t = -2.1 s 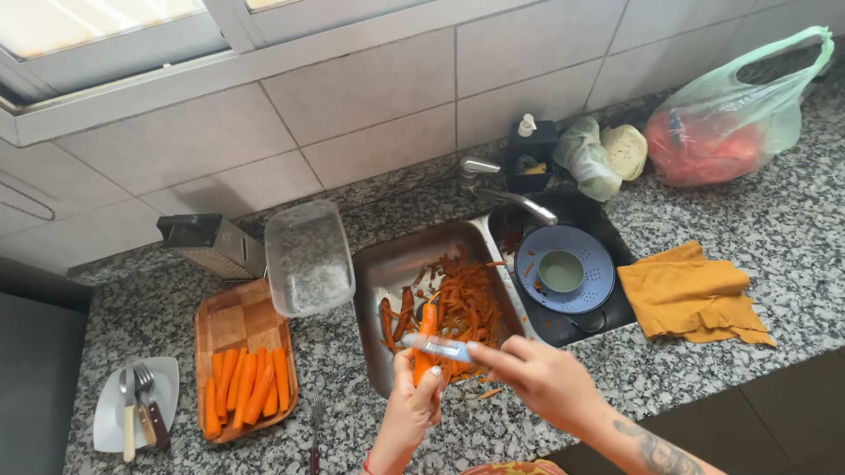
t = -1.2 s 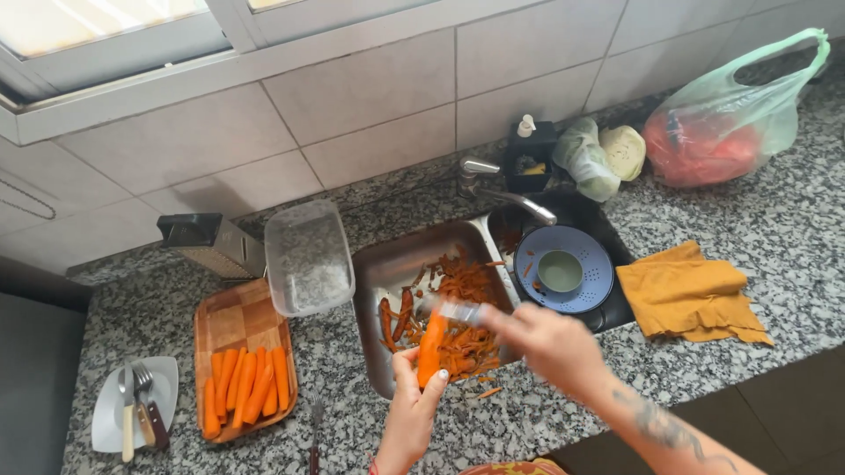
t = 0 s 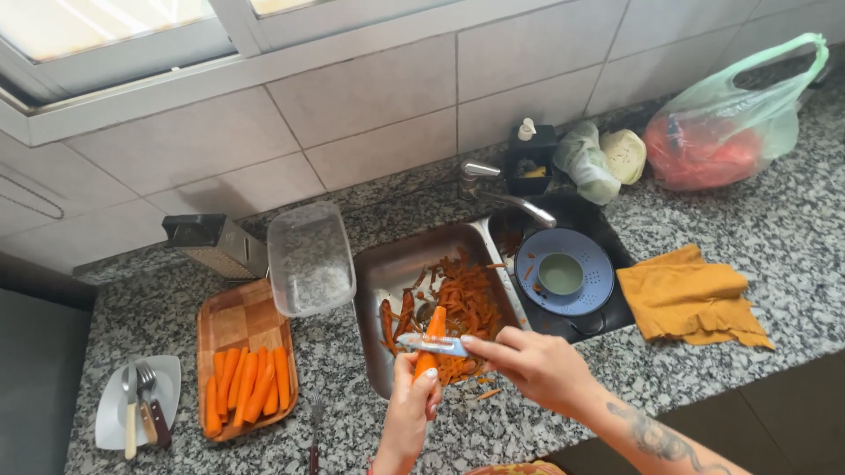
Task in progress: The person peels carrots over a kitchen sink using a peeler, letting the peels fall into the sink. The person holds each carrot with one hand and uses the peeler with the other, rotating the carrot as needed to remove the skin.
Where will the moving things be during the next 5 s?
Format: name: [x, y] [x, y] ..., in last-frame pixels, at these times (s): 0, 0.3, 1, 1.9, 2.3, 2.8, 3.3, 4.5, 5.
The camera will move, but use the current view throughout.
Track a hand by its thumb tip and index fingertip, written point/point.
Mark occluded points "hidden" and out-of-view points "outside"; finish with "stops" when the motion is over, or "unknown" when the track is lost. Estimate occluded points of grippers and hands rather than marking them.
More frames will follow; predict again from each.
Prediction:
metal vegetable peeler with black handle: [449, 347] [490, 288] [452, 348] [447, 360] [458, 331] [467, 322] [503, 274] [461, 323] [447, 330]
orange carrot: [430, 344] [433, 349] [436, 340] [430, 348] [427, 357] [428, 355] [440, 353] [457, 335] [451, 336]
left hand: [432, 369]/[434, 363] [423, 364]/[442, 369] [433, 364]/[440, 359] [419, 363]/[431, 377] [414, 363]/[444, 370] [413, 366]/[445, 365] [432, 368]/[458, 382] [450, 368]/[438, 339] [445, 370]/[430, 343]
right hand: [491, 364]/[467, 338] [527, 316]/[511, 290] [492, 368]/[469, 341] [488, 379]/[465, 351] [506, 355]/[479, 330] [504, 352]/[488, 321] [535, 304]/[523, 277] [456, 352]/[484, 352] [450, 352]/[470, 363]

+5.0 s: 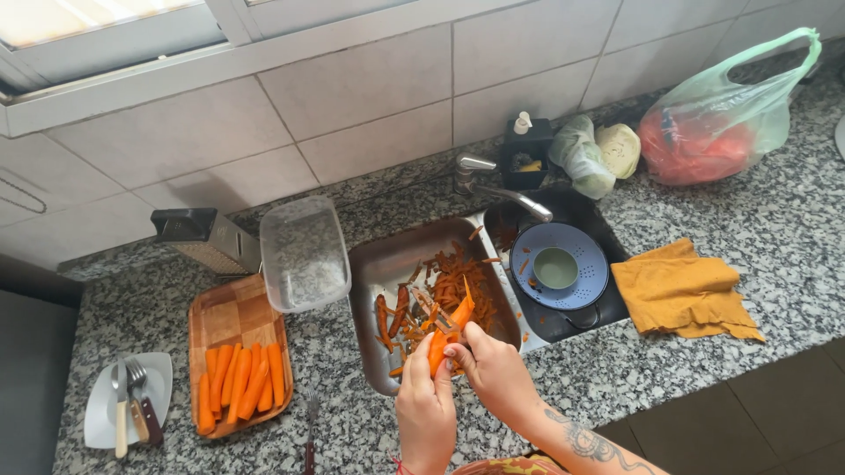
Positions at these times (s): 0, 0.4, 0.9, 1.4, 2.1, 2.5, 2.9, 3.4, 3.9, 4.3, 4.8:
metal vegetable peeler with black handle: [446, 323] [440, 330] [434, 324] [435, 320] [439, 338] [475, 291] [486, 277] [500, 278] [489, 264] [500, 270] [507, 284]
orange carrot: [450, 330] [447, 331] [443, 332] [445, 328] [455, 342] [448, 348] [456, 344] [456, 322] [445, 308] [462, 312] [468, 313]
left hand: [445, 363]/[429, 336] [445, 362]/[429, 338] [443, 357]/[424, 333] [445, 353]/[427, 331] [460, 372]/[438, 348] [437, 364]/[427, 342] [430, 344]/[439, 345] [438, 331]/[443, 325] [425, 312]/[435, 316] [411, 299]/[424, 309] [443, 314]/[436, 288]
right hand: [449, 346]/[470, 356] [446, 343]/[466, 365] [446, 336]/[456, 362] [448, 335]/[452, 364] [451, 352]/[449, 392] [468, 314]/[460, 319] [479, 292]/[471, 311] [477, 291]/[469, 290] [472, 287]/[467, 277] [484, 312]/[475, 303] [493, 315]/[493, 300]

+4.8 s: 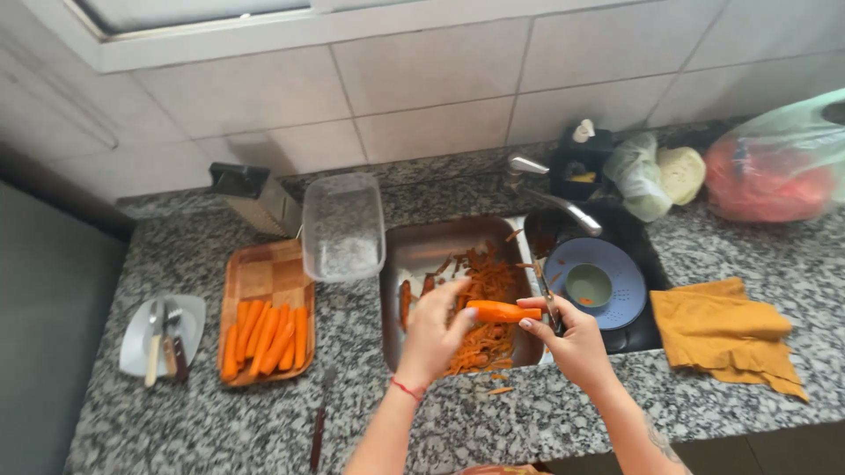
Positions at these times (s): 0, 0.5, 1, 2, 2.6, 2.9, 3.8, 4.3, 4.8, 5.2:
metal vegetable peeler with black handle: [544, 290] [520, 305] [512, 365] [558, 341] [501, 273] [495, 280] [504, 293] [496, 300] [483, 332] [494, 330]
orange carrot: [502, 311] [492, 335] [244, 347] hidden [250, 343] stops
orange carrot: hidden hidden hidden hidden [466, 307] [465, 312] [463, 301] [476, 340] [454, 334] [463, 345]
left hand: [473, 309]/[470, 282] [448, 338]/[435, 308] [270, 347]/[256, 344] [457, 304]/[453, 311] [434, 321]/[444, 316] [428, 317]/[441, 312] [460, 297]/[465, 295] [480, 365]/[471, 333] [457, 354]/[451, 348] [464, 367]/[461, 363]
right hand: [524, 319]/[527, 304] [507, 338]/[510, 324] [498, 381]/[490, 385] [562, 357]/[556, 363] [492, 294]/[505, 311] [496, 309]/[501, 318] [507, 312]/[501, 336] [506, 320]/[507, 344] [499, 361]/[493, 341] [534, 345]/[497, 327]

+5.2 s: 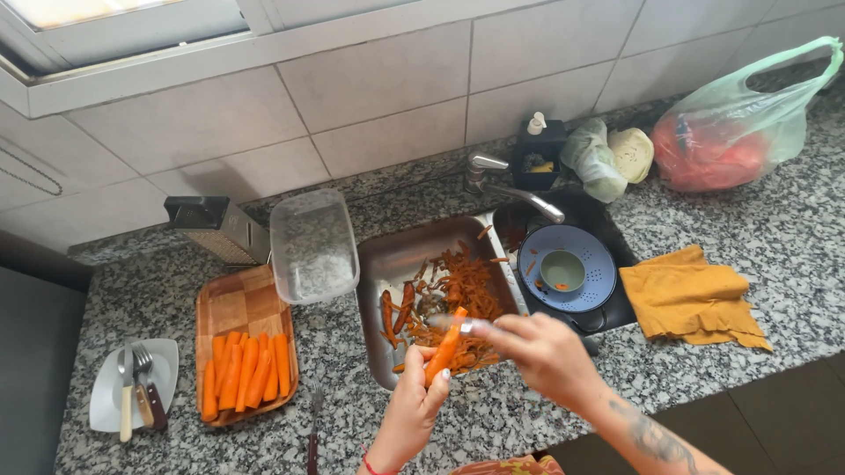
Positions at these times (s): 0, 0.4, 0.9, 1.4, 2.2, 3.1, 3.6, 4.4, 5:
metal vegetable peeler with black handle: [473, 327] [465, 333] [468, 319] [518, 266] [457, 350] [460, 343] [469, 316] [460, 349] [467, 327]
orange carrot: [445, 347] [433, 336] [435, 335] [437, 330] [441, 329] [439, 324] [440, 332] stops
left hand: [448, 368]/[446, 364] [427, 357]/[437, 348] [437, 357]/[437, 345] [435, 353]/[445, 347] [434, 357]/[447, 359] [427, 347]/[446, 338] [430, 354]/[452, 351] [449, 362]/[452, 353] [448, 358]/[452, 358]
right hand: [513, 337]/[475, 324] [506, 359]/[480, 335] [505, 348]/[481, 321] [544, 300]/[539, 270] [512, 366]/[479, 346] [519, 360]/[484, 342] [533, 339]/[490, 317] [521, 373]/[481, 352] [528, 353]/[489, 329]

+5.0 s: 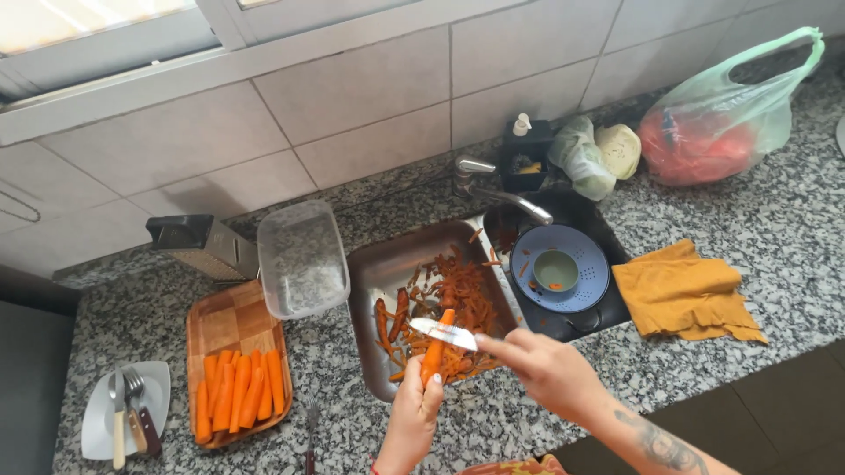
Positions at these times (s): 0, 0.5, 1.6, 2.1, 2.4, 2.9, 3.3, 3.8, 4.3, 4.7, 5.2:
metal vegetable peeler with black handle: [458, 338] [453, 359] [473, 324] [473, 284] [456, 288] [511, 285] [507, 289] [514, 283] [522, 281] [468, 330] [457, 384]
orange carrot: [436, 347] [437, 345] [437, 354] [459, 354] [453, 355] [444, 352] [444, 349] [448, 348] [461, 352] [427, 367] [441, 371]
left hand: [440, 370]/[445, 369] [432, 368]/[452, 373] [425, 361]/[444, 363] [440, 365]/[471, 369] [455, 374]/[455, 370] [443, 378]/[442, 372] [443, 375]/[442, 369] [441, 369]/[456, 380] [457, 380]/[450, 350] [421, 345]/[437, 349] [444, 393]/[434, 373]
right hand: [521, 360]/[480, 339] [521, 374]/[477, 358] [529, 349]/[491, 328] [473, 325]/[460, 303] [475, 315]/[468, 305] [529, 306]/[535, 293] [526, 307]/[536, 305] [533, 303]/[542, 296] [544, 297]/[535, 298] [490, 349]/[482, 337] [487, 402]/[476, 372]

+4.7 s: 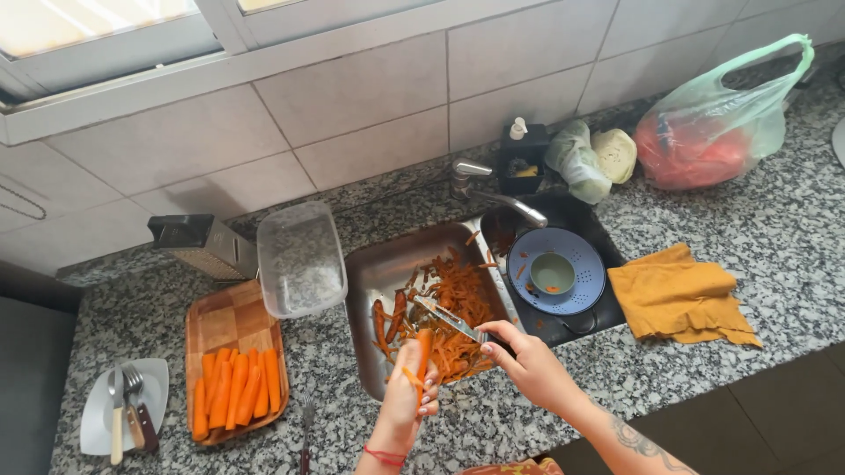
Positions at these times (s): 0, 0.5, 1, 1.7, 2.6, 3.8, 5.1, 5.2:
metal vegetable peeler with black handle: [462, 327] [450, 380] [459, 348] [498, 285] [485, 300] [453, 354] [490, 295] [464, 319]
orange carrot: [421, 363] [435, 367] [423, 349] [433, 351] [438, 343] [436, 345] [429, 343] [422, 342]
left hand: [415, 342]/[431, 346] [438, 389]/[428, 369] [426, 361]/[426, 361] [430, 362]/[435, 373] [431, 359]/[443, 368] [428, 360]/[434, 369] [414, 357]/[439, 364] [411, 352]/[438, 368]
right hand: [483, 345]/[476, 334] [479, 398]/[468, 368] [485, 373]/[480, 338] [524, 313]/[519, 287] [510, 328]/[503, 304] [489, 377]/[469, 345] [517, 318]/[506, 296] [515, 349]/[485, 318]

